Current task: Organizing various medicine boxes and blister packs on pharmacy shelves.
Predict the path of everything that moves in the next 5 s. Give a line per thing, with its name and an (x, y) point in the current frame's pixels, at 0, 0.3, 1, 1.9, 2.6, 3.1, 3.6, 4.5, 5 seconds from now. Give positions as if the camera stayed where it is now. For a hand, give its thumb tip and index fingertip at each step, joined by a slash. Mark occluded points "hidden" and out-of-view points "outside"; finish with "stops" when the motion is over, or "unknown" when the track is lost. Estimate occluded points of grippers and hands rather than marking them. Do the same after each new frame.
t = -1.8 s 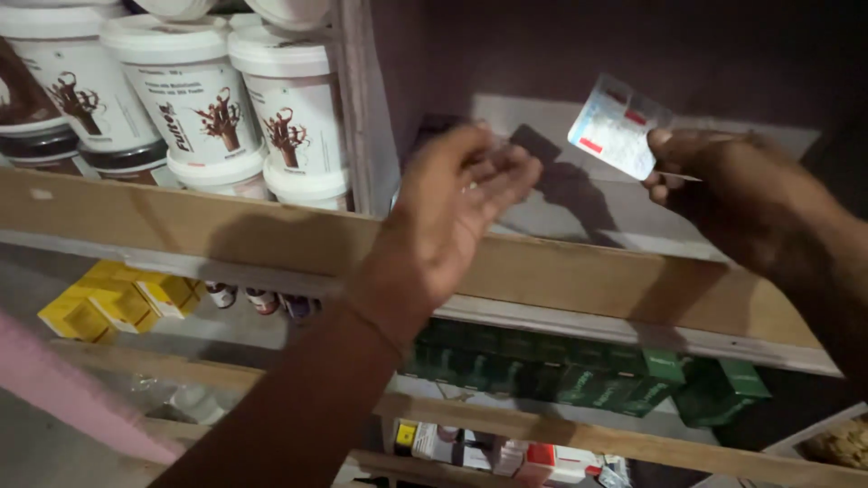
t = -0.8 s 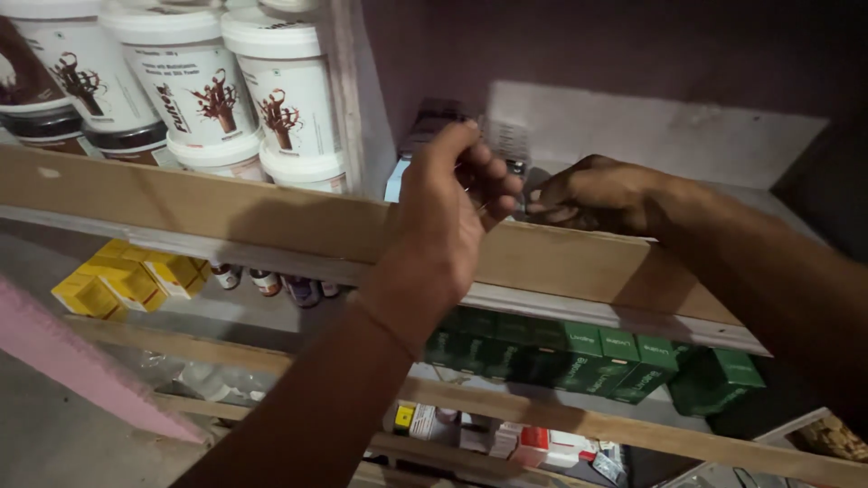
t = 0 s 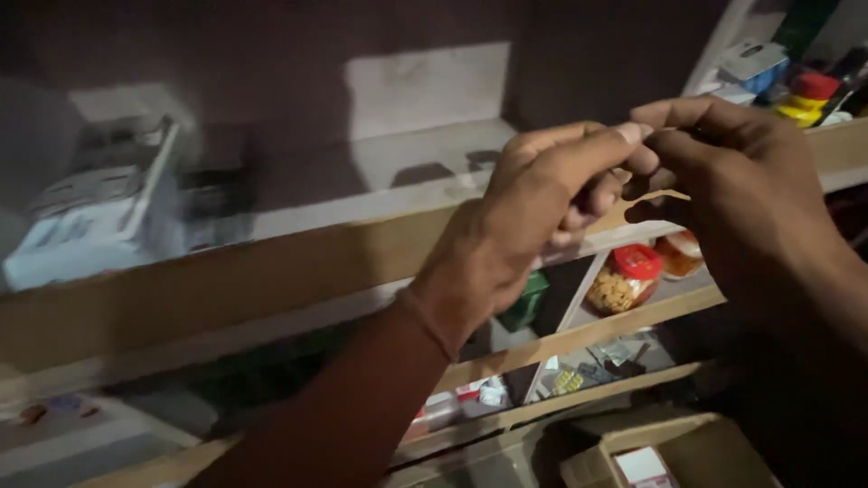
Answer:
blister pack of small round white pills: hidden hidden hidden (782, 3) (786, 39) (741, 82) (670, 91) outside outside
large silver blister pack with two red stripes: hidden hidden hidden outside outside (780, 90) (679, 113) (314, 147) (228, 251)
left hand: (629, 135)/(648, 173) (716, 116)/(727, 150) (765, 95)/(768, 116) (772, 33)/(740, 20) (742, 79)/(769, 35) (808, 94)/(753, 80) (712, 140)/(681, 129) outside outside
right hand: (654, 133)/(637, 126) (731, 122)/(712, 112) (610, 125)/(603, 118) outside/(803, 42) outside (811, 53)/(742, 27) (689, 77)/(629, 76) (342, 141)/(345, 88) (260, 225)/(241, 229)

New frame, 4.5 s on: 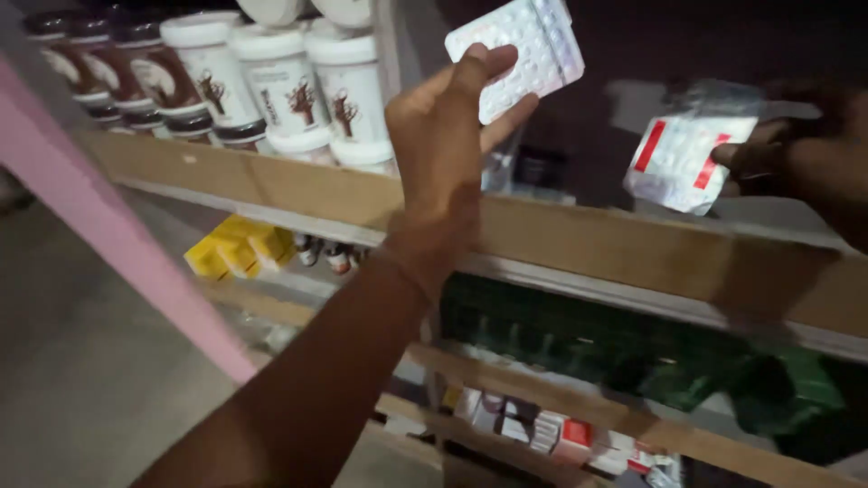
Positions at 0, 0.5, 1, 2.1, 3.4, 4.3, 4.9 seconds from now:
blister pack of small round white pills: (517, 54) (503, 75) (566, 112) (545, 110) hidden hidden hidden
large silver blister pack with two red stripes: (689, 152) (543, 203) hidden hidden hidden hidden (536, 183)
left hand: (478, 53)/(508, 59) (460, 53)/(491, 66) (520, 128)/(529, 76) (524, 108)/(540, 141) (496, 105)/(480, 163) (509, 100)/(507, 154) (813, 134)/(780, 196)
right hand: (730, 152)/(747, 108) (596, 202)/(574, 201) (609, 115)/(609, 116) (604, 137)/(599, 140) (519, 175)/(519, 174) (524, 104)/(528, 99) outside

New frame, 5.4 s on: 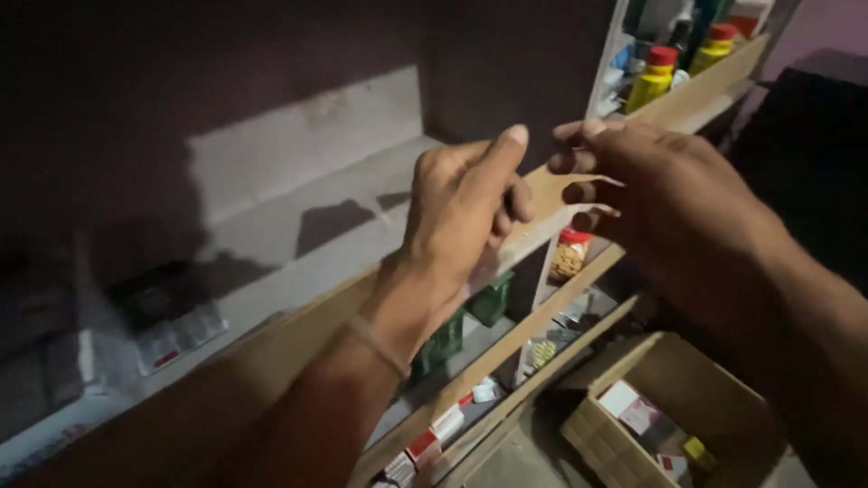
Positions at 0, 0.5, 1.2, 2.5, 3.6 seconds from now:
left hand: (516, 136)/(522, 203) (596, 100)/(614, 155) (667, 51)/(675, 84) (631, 59)/(630, 86) (556, 31)/(557, 38)
right hand: (588, 131)/(555, 156) (645, 104)/(604, 145) (662, 45)/(640, 60) (535, 105)/(546, 102) (647, 18)/(627, 43)

